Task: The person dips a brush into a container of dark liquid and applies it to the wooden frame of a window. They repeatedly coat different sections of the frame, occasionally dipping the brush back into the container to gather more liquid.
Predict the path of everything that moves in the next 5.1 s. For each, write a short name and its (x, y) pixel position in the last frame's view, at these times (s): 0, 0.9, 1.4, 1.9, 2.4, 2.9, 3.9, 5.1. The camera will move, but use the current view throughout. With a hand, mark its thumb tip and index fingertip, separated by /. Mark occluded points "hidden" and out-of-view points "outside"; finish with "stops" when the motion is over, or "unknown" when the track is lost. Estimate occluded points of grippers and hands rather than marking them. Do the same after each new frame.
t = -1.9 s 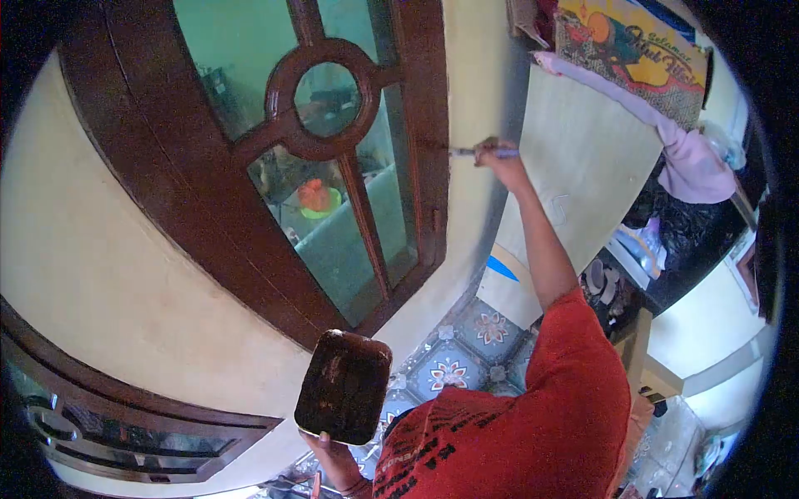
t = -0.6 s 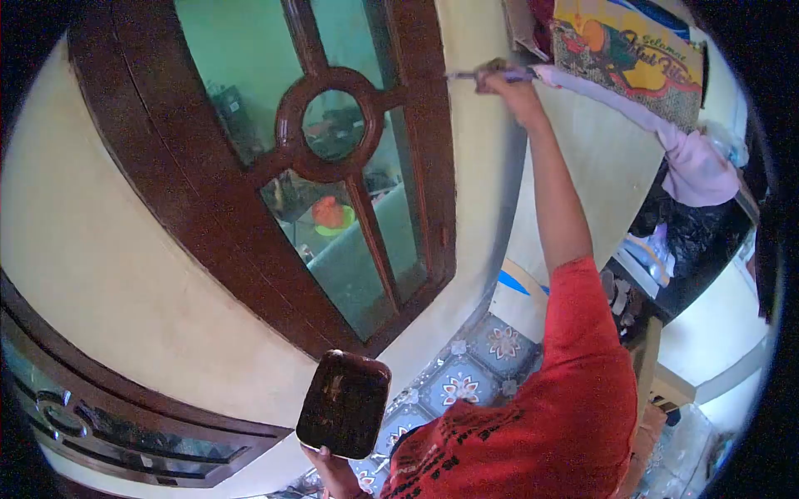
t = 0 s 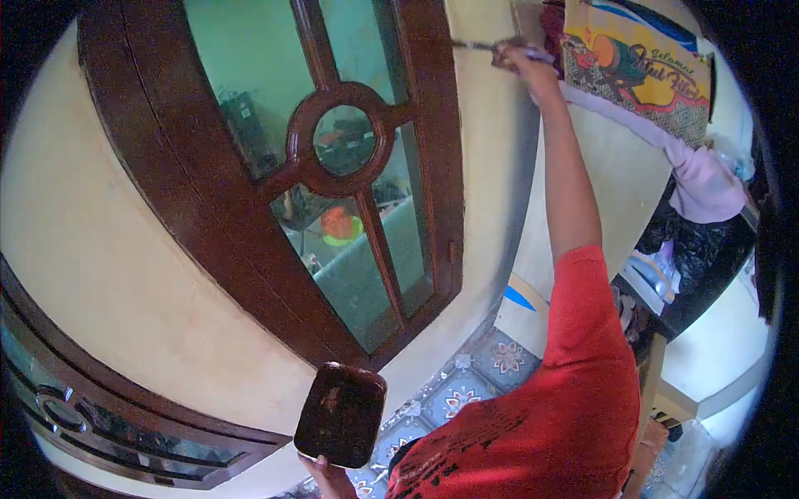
rectangular paint container: (341, 415) (335, 409) (336, 422) (339, 434) (332, 438) (335, 433) (330, 436) outside
purple-handled paintbrush: (497, 49) outside (479, 246) (465, 264) (483, 241) (484, 246) (481, 293) (344, 456)
left hand: (319, 458)/(299, 439) (316, 456)/(298, 438) (311, 465)/(296, 445) (314, 479)/(305, 461) (315, 485)/(300, 466) (313, 480)/(303, 462) (311, 482)/(298, 466) outside
right hand: (497, 42)/(493, 44) (470, 2)/(473, 2) (478, 247)/(477, 241) (465, 260)/(466, 257) (480, 235)/(480, 232) (482, 242)/(481, 241) (480, 291)/(481, 292) (339, 460)/(341, 457)

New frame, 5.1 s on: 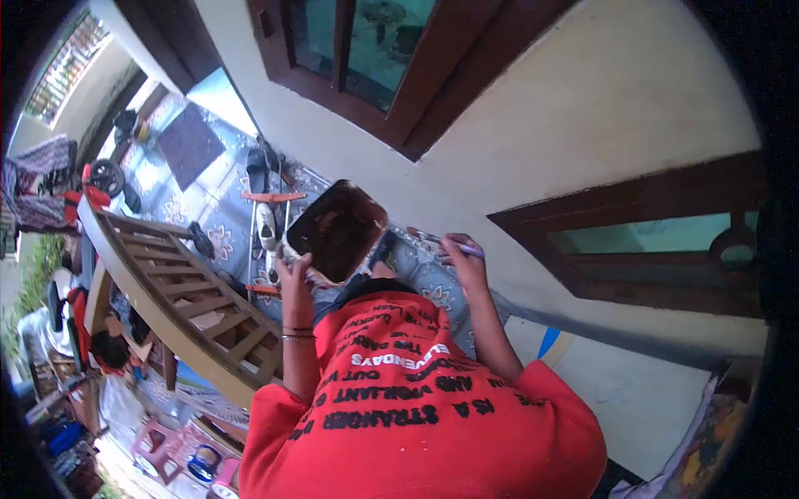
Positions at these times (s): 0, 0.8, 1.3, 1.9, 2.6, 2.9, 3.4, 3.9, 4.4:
rectangular paint container: (337, 231) (292, 181) (273, 129) (262, 135) (302, 133) (351, 141) (363, 149) (341, 129) (334, 123)
purple-handled paintbrush: (449, 243) (336, 160) (288, 135) (268, 149) (300, 154) (373, 167) (427, 177) (513, 92) (505, 87)
left hand: (305, 257)/(290, 241) (258, 208)/(245, 196) (232, 157)/(226, 139) (224, 154)/(225, 125) (252, 143)/(257, 112) (300, 147)/(298, 116) (309, 146)/(311, 126) (283, 124)/(295, 101) (277, 116)/(292, 95)
right hand: (444, 240)/(444, 238) (331, 169)/(332, 159) (282, 142)/(288, 128) (256, 153)/(266, 143) (287, 161)/(300, 148) (365, 179)/(374, 162) (417, 186)/(433, 180) (490, 92)/(522, 87) (494, 80)/(519, 78)

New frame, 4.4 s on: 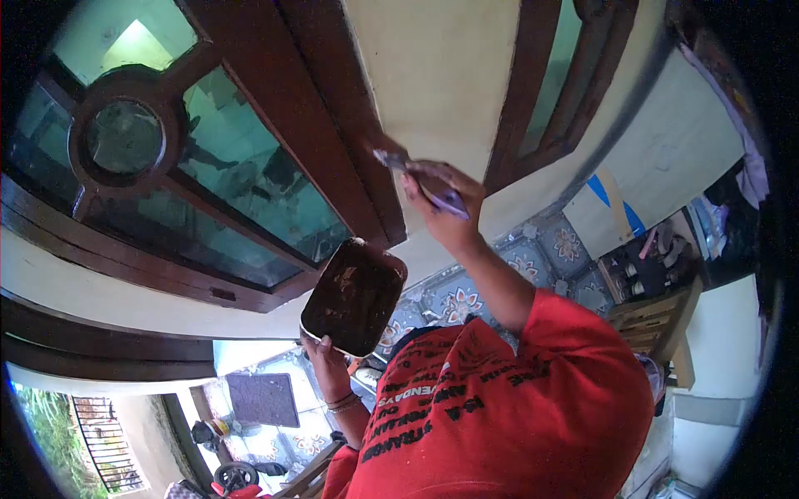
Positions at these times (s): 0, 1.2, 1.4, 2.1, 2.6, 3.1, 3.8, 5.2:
rectangular paint container: (355, 297) (342, 296) (342, 299) (322, 314) (328, 324) (363, 333) (284, 388) (169, 450)
purple-handled paintbrush: (413, 176) (410, 220) (409, 199) (413, 208) (400, 278) (399, 312) (302, 353) (159, 430)
left hand: (327, 338)/(309, 314) (317, 337)/(301, 316) (316, 336)/(300, 317) (294, 348)/(282, 328) (311, 356)/(297, 348) (346, 365)/(326, 354) (282, 420)/(270, 413) (174, 468)/(177, 468)
right hand: (402, 179)/(412, 161) (404, 221)/(408, 210) (403, 214)/(410, 203) (408, 221)/(416, 208) (399, 280)/(400, 271) (401, 312)/(396, 308) (304, 355)/(302, 353) (158, 430)/(158, 427)

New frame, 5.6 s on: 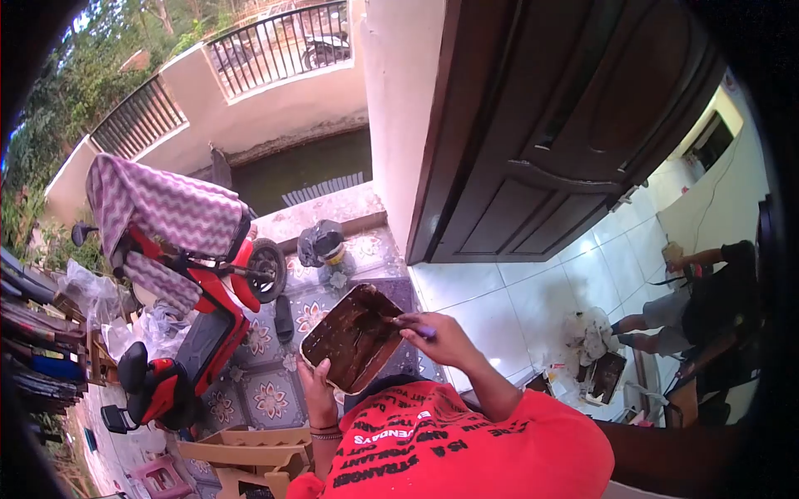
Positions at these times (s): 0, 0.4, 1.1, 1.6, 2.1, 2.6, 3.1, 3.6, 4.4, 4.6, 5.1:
rectangular paint container: (355, 338) (361, 239) (372, 162) (376, 152) (354, 156) (352, 161) (350, 162) (348, 165) (354, 161) (350, 166) (329, 170)
purple-handled paintbrush: (402, 323) (405, 240) (446, 121) (453, 118) (452, 100) (466, 80) (463, 92) (450, 111) (446, 57) (382, 135) (345, 174)
left hand: (323, 362)/(308, 341) (328, 249)/(321, 236) (342, 162)/(339, 157) (344, 149)/(345, 142) (323, 156)/(325, 150) (320, 159)/(322, 155) (318, 160)/(322, 157) (318, 163)/(319, 161) (323, 159)/(325, 157) (322, 164)/(322, 162) (304, 178)/(293, 174)
right hand: (404, 334)/(403, 322) (400, 245)/(406, 240) (448, 127)/(447, 110) (454, 125)/(452, 108) (449, 111)/(450, 92) (459, 94)/(455, 76) (457, 105)/(453, 86) (448, 120)/(446, 104) (439, 63)/(440, 58) (378, 140)/(381, 134) (348, 180)/(344, 171)

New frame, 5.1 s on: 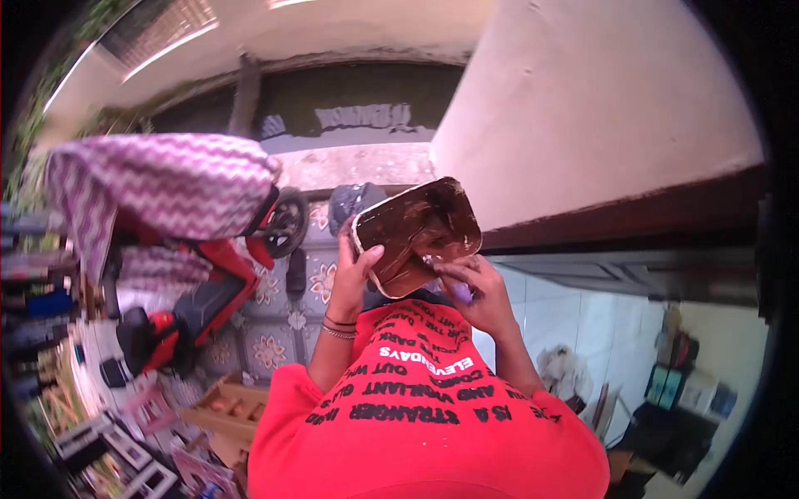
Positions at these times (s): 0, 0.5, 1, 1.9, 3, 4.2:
rectangular paint container: (417, 237) (444, 288) (362, 440) outside outside outside
purple-handled paintbrush: (443, 272) (484, 308) (401, 399) outside outside outside
left hand: (379, 248)/(359, 215) (419, 321)/(381, 294) (355, 467)/(324, 456) outside outside outside
right hand: (445, 284)/(444, 268) (504, 311)/(503, 270) (431, 384)/(389, 358) outside outside outside

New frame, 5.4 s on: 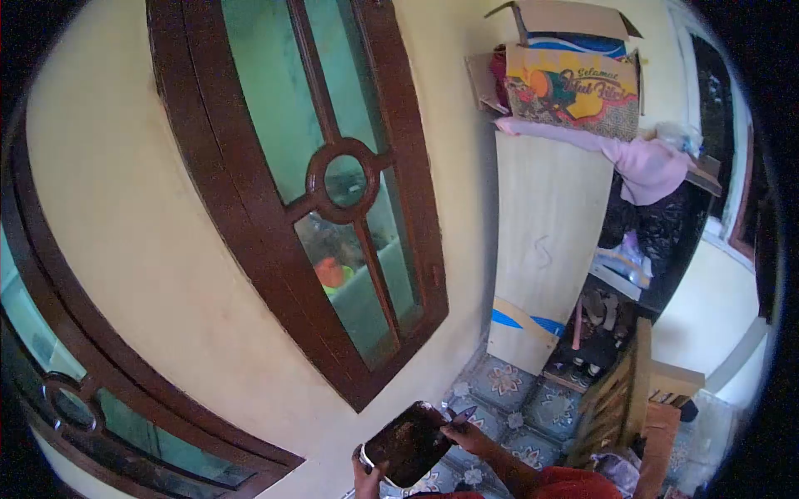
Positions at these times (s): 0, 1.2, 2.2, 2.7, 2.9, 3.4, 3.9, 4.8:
rectangular paint container: (408, 444) (361, 472) (324, 474) (342, 439) (342, 434) (318, 452) (314, 459) (305, 443)
purple-handled paintbrush: (452, 425) (367, 459) (339, 474) (375, 429) (375, 413) (342, 375) (309, 250) outside
left hand: (384, 462)/(366, 445) (347, 484)/(321, 471) (333, 482)/(309, 468) (347, 453)/(321, 443) (354, 451)/(327, 442) (351, 473)/(326, 467) (340, 490)/(319, 480) (293, 477)/(277, 465)
right hand: (444, 430)/(442, 424) (366, 448)/(365, 453) (337, 476)/(338, 472) (369, 433)/(371, 433) (370, 414)/(370, 414) (344, 372)/(339, 369) (312, 265)/(299, 244) outside

